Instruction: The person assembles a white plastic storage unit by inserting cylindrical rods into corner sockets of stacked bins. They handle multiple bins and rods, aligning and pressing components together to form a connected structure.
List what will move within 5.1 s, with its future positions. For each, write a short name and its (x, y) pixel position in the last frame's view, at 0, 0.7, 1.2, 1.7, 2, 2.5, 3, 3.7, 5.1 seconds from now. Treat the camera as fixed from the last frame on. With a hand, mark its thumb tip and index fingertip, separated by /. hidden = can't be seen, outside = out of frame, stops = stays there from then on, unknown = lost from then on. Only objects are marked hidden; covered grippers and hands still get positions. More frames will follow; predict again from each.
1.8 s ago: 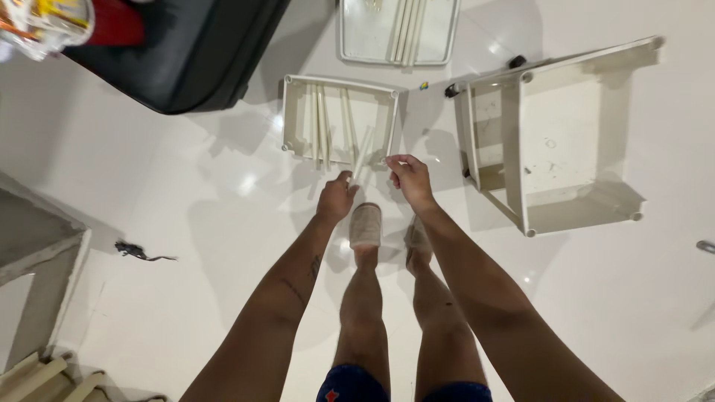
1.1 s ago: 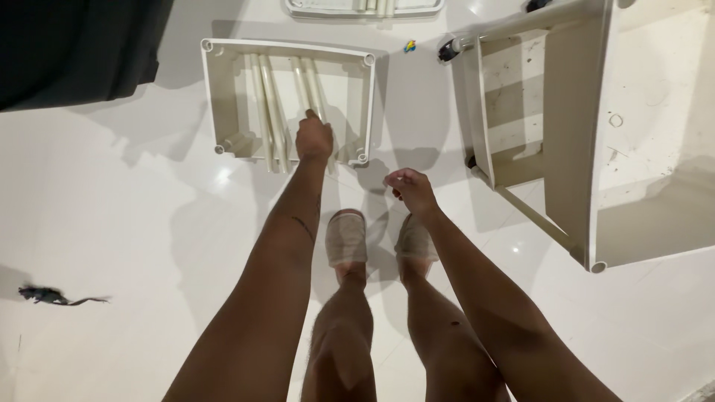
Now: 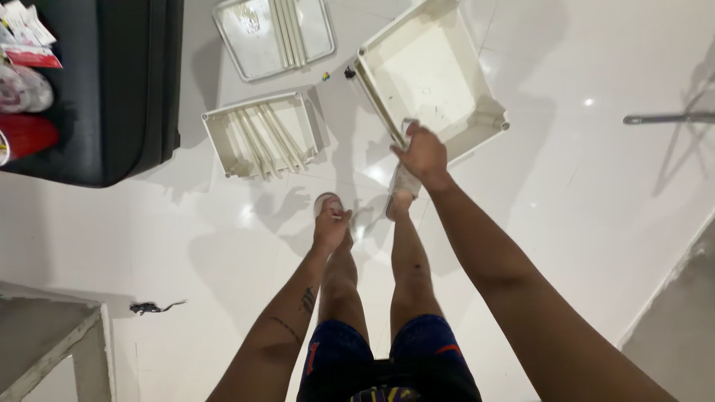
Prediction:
white two-tier plastic cart with wheels: (430, 84) (430, 84) (438, 127) (617, 137) outside outside outside outside (630, 145)
small whitish plastic scrap: (409, 127) (421, 164) (421, 164) (421, 164) (421, 164) (421, 164) (421, 164) (421, 164) hidden
left hand: (350, 212)/(338, 199) (356, 129)/(333, 116) (363, 129)/(361, 115) (427, 167)/(406, 112) (481, 296)/(461, 197) outside outside (606, 289)/(652, 277) (295, 1)/(328, 33)
right hand: (397, 150)/(410, 135) (452, 175)/(475, 179) (470, 184)/(469, 181) (661, 220)/(643, 223) outside outside outside unknown

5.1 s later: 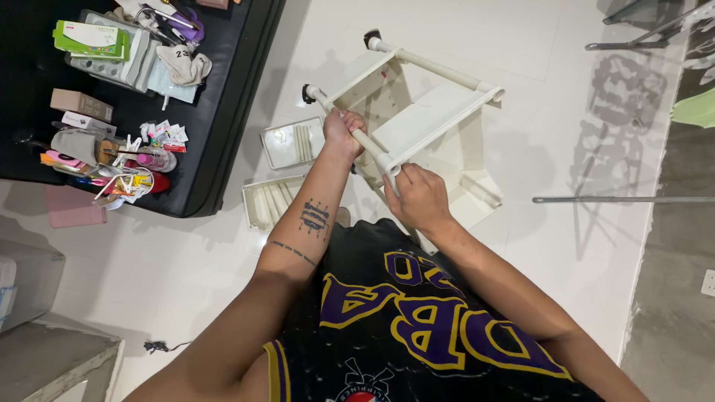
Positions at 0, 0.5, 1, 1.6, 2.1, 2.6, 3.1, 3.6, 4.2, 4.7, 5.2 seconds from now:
white two-tier plastic cart with wheels: (416, 128) (422, 138) (422, 147) (401, 140) (407, 153) (410, 157) (409, 160) (409, 161) (409, 163) (415, 169) (422, 176)
left hand: (333, 109)/(343, 115) (342, 114)/(349, 120) (353, 122)/(357, 126) (334, 130)/(337, 134) (341, 145)/(341, 148) (341, 150)/(342, 153) (342, 158)/(342, 161) (341, 163)/(341, 164) (346, 165)/(346, 166) (344, 159)/(348, 168) (349, 168)/(355, 175)
right hand: (386, 179)/(395, 173) (377, 176)/(388, 157) (381, 163)/(393, 156) (358, 180)/(363, 161) (359, 186)/(370, 177) (359, 192)/(366, 179) (360, 203)/(358, 192) (362, 207)/(360, 196) (369, 208)/(379, 196) (447, 139)/(453, 114) (442, 143)/(445, 138)

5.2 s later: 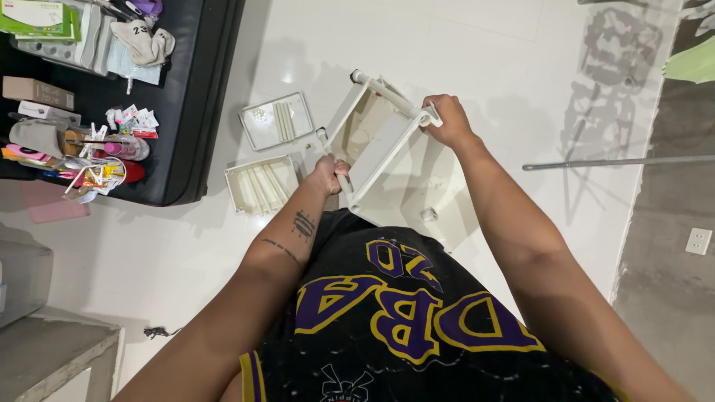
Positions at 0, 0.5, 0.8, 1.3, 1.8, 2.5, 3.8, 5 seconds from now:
white two-tier plastic cart with wheels: (404, 159) (431, 186) (423, 180) (434, 185) (428, 189) (440, 188) (419, 185) (414, 189)
left hand: (331, 155)/(337, 162) (348, 149)/(342, 153) (408, 96)/(404, 109) (395, 104)/(386, 120) (389, 111)/(374, 119) (383, 114)/(380, 122) (351, 131)/(353, 133) (356, 128)/(361, 128)
right hand: (421, 124)/(423, 118) (423, 127)/(431, 116) (432, 129)/(429, 117) (402, 152)/(422, 111) (383, 123)/(423, 125) (361, 138)/(367, 131) (324, 146)/(335, 141) (335, 142)/(347, 129)

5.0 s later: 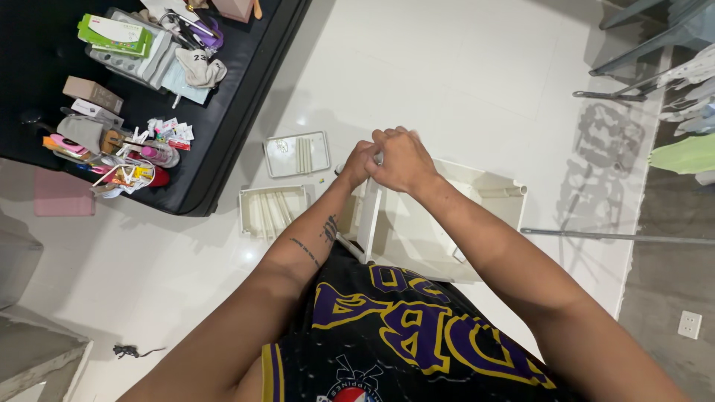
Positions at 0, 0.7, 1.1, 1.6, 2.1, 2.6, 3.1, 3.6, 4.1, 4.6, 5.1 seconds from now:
white two-tier plastic cart with wheels: (430, 218) (419, 220) (425, 218) (428, 218) (444, 220) (441, 222) (425, 216) (412, 209) (416, 213) (421, 216) (430, 223)
right hand: (371, 161)/(382, 152) (385, 158)/(412, 162) (384, 159)/(409, 160) (380, 152)/(411, 157) (383, 157)/(407, 156) (385, 157)/(409, 158) (393, 149)/(416, 154) (423, 149)/(431, 137) (392, 153)/(403, 153) (384, 157)/(389, 153) (383, 161)/(388, 160)

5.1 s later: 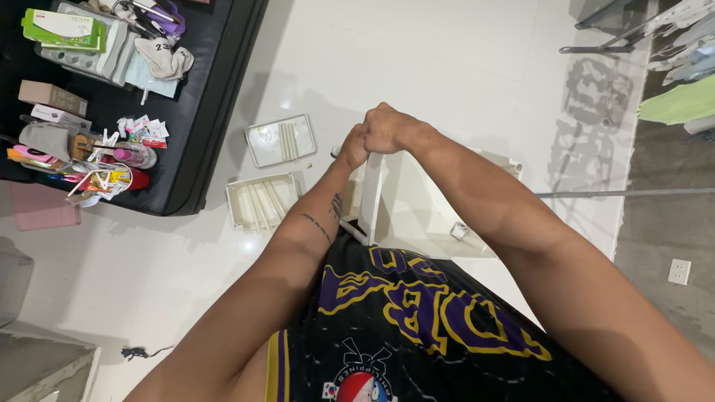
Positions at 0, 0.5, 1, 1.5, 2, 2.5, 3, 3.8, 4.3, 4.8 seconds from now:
white two-tier plastic cart with wheels: (422, 201) (415, 200) (416, 169) (433, 98) (448, 105) (459, 139) (428, 156) (399, 155) (389, 142) (377, 142)
left hand: (374, 138)/(376, 140) (369, 130)/(376, 135) (348, 125)/(350, 140) (326, 100)/(340, 99) (349, 67)/(341, 64) (357, 128)/(356, 160) (356, 134)/(355, 155) (351, 134)/(345, 147) (328, 136)/(332, 136) (317, 146)/(318, 144)
right hand: (367, 142)/(372, 141) (369, 141)/(370, 131) (368, 186)/(370, 169) (411, 203)/(417, 155) (441, 152)/(454, 151) (410, 180)/(417, 180) (381, 194)/(400, 194) (353, 166)/(365, 149) (345, 170)/(357, 161) (339, 178)/(346, 167)

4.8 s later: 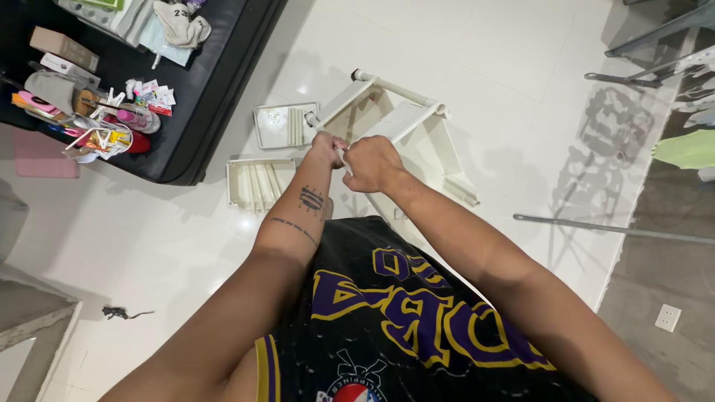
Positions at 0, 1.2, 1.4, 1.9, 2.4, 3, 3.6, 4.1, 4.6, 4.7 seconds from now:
white two-tier plastic cart with wheels: (393, 147) (384, 153) (381, 157) (379, 170) (403, 184) (400, 186) (403, 182) (422, 141) (438, 150) (445, 153)
left hand: (332, 141)/(332, 140) (321, 155)/(322, 157) (317, 159)/(320, 162) (304, 169)/(313, 168) (329, 186)/(324, 191) (387, 125)/(380, 136) (356, 120)/(358, 132) (332, 120)/(341, 128) (364, 196)/(372, 197) (372, 209)/(380, 210)
right hand: (352, 179)/(361, 168) (338, 199)/(338, 189) (337, 201)/(332, 191) (352, 207)/(358, 195) (358, 217)/(364, 209) (351, 234)/(361, 222) (374, 177)/(382, 156) (467, 167)/(472, 169) (496, 140)/(502, 132) (502, 140)/(507, 129)

